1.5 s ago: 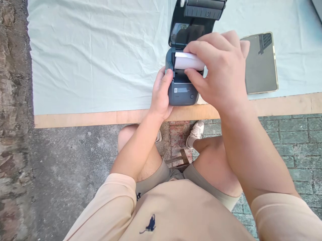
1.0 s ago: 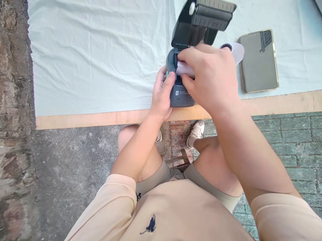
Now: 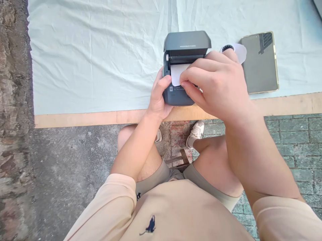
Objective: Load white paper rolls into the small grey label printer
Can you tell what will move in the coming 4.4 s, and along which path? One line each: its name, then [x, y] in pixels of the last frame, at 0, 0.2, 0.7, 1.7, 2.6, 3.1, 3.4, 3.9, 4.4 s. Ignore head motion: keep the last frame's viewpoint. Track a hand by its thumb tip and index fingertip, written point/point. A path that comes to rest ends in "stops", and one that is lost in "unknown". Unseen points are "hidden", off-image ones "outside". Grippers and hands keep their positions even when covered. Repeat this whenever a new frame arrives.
grey label printer: [181, 74] [183, 71] [188, 78] [190, 79] [182, 72] [183, 73] stops
white paper roll with small core: [179, 73] [178, 80] [188, 93] [193, 75] [241, 63] [214, 79] stops
white paper roll with large black core: [232, 52] [232, 52] [232, 52] [232, 52] [232, 52] [232, 52] [232, 52] [227, 55] [270, 27]
left hand: [169, 73]/[175, 71] [174, 78]/[177, 71] [177, 84]/[178, 75] [165, 70]/[182, 70] [161, 68]/[177, 71] [162, 67]/[176, 70] [161, 68]/[177, 71] [163, 69]/[178, 72] [163, 69]/[179, 71]
right hand: [183, 75]/[188, 88] [186, 82]/[190, 93] unknown

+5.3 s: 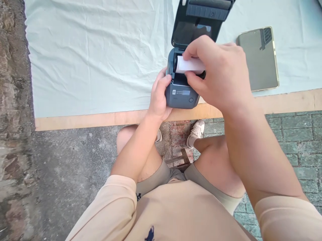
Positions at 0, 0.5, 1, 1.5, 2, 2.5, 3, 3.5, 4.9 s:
grey label printer: [184, 79] [180, 74] [186, 76] [182, 78] [178, 72] [186, 78] [178, 71] [179, 72] [181, 73]
white paper roll with small core: [209, 76] [209, 76] [209, 76] [209, 76] [209, 76] [209, 76] [209, 76] [209, 76] [219, 44]
white paper roll with large black core: [189, 65] [178, 75] [186, 82] [184, 95] [177, 86] [190, 84] [268, 17] hidden hidden
left hand: [166, 71]/[176, 69] [168, 72]/[175, 72] [177, 83]/[179, 73] [167, 71]/[177, 72] [157, 69]/[169, 72] [174, 72]/[182, 65] [158, 66]/[175, 68] [158, 65]/[174, 68] [162, 66]/[175, 70]
right hand: [193, 71]/[183, 64] [173, 87]/[179, 96] outside [185, 79]/[179, 59] [193, 81]/[195, 56] [195, 77]/[187, 70] [278, 10]/outside unknown

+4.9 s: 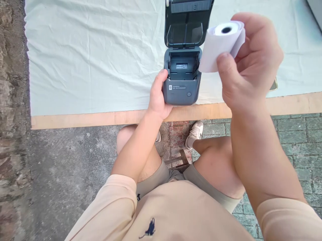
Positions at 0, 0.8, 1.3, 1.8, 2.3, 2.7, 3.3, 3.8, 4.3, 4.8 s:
grey label printer: [182, 74] [186, 80] [183, 75] [189, 76] [187, 78] [187, 78] [190, 76] [187, 73] [186, 77] [186, 73]
white paper roll with small core: [221, 47] [190, 71] [181, 73] [189, 82] [185, 95] [186, 96] [189, 97] [182, 92] [185, 77] [197, 61]
left hand: [164, 67]/[177, 71] [173, 70]/[180, 70] [170, 72]/[177, 69] [179, 86]/[181, 71] [171, 75]/[179, 70] [166, 69]/[178, 73] [170, 71]/[180, 68] [165, 70]/[175, 73] [169, 70]/[180, 70] [174, 69]/[180, 65]
right hand: [215, 63]/[220, 26] [196, 74]/[186, 74] [177, 82]/[176, 89] [232, 27]/outside [182, 80]/[192, 52] [186, 76]/[195, 54] [191, 77]/[201, 57] [186, 82]/[203, 37] [189, 76]/[183, 68] [200, 71]/[195, 52]

